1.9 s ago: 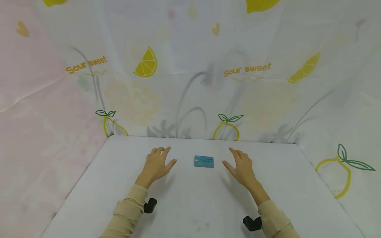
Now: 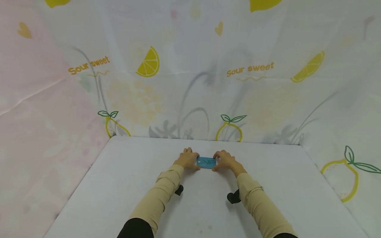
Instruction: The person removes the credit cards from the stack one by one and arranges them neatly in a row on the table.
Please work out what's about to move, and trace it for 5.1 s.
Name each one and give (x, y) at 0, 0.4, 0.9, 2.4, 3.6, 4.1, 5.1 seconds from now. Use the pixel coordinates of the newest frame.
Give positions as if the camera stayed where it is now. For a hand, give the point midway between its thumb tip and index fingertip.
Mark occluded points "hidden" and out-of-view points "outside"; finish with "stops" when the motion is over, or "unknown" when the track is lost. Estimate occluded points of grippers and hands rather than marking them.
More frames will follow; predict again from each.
blue VIP card: (207, 163) (206, 163) (207, 162) (207, 160) (204, 158) (202, 158) (198, 160)
left hand: (196, 164) (196, 164) (196, 163) (196, 161) (193, 159) (190, 159) (187, 161)
right hand: (210, 165) (210, 164) (211, 164) (209, 162) (206, 159) (204, 159) (200, 161)

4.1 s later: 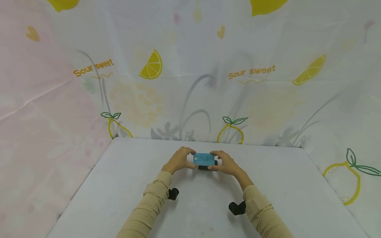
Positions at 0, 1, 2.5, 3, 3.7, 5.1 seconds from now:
blue VIP card: (204, 159) (200, 161) (188, 165) (184, 167) (178, 171) (166, 181)
left hand: (192, 161) (189, 163) (177, 168) (173, 169) (166, 173) (153, 183)
right hand: (206, 161) (202, 163) (192, 168) (188, 169) (181, 172) (168, 183)

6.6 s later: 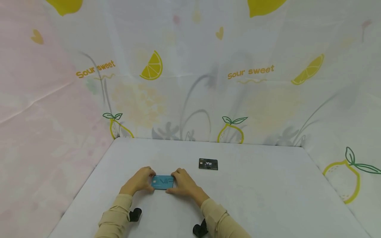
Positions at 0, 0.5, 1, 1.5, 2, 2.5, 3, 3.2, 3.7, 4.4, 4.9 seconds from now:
blue VIP card: (163, 182) (162, 180) (162, 179) (163, 180) (163, 180) (156, 177) stops
left hand: (150, 184) (151, 183) (151, 182) (151, 182) (151, 182) (152, 181) (160, 171) (166, 170) (179, 167) (189, 163) (195, 163)
right hand: (165, 184) (165, 182) (165, 182) (165, 182) (165, 182) (168, 179) (186, 171) (190, 169) (198, 167) (210, 165) (212, 166)

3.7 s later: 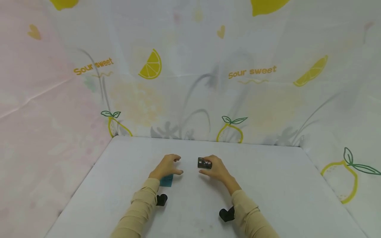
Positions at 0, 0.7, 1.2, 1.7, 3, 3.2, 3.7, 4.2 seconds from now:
left hand: (178, 166) (189, 163) (194, 162) stops
right hand: (198, 166) (210, 164) stops

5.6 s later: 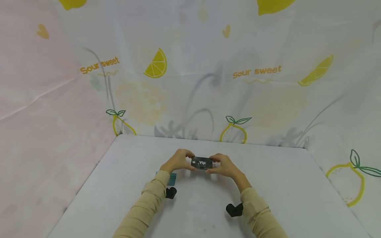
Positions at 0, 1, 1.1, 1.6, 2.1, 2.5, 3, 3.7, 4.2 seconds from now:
black VIP card: (202, 163) (197, 173) (196, 174) (193, 177) stops
left hand: (193, 164) (187, 174) (186, 175) (183, 178) stops
right hand: (205, 166) (199, 176) (198, 177) (195, 180) stops

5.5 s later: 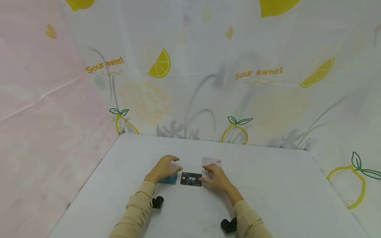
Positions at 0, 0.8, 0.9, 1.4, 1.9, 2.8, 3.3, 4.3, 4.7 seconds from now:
left hand: (177, 165) (188, 162) (190, 162) (197, 161) (200, 161) (204, 163) stops
right hand: (198, 174) (208, 169) (209, 169) (212, 166) stops

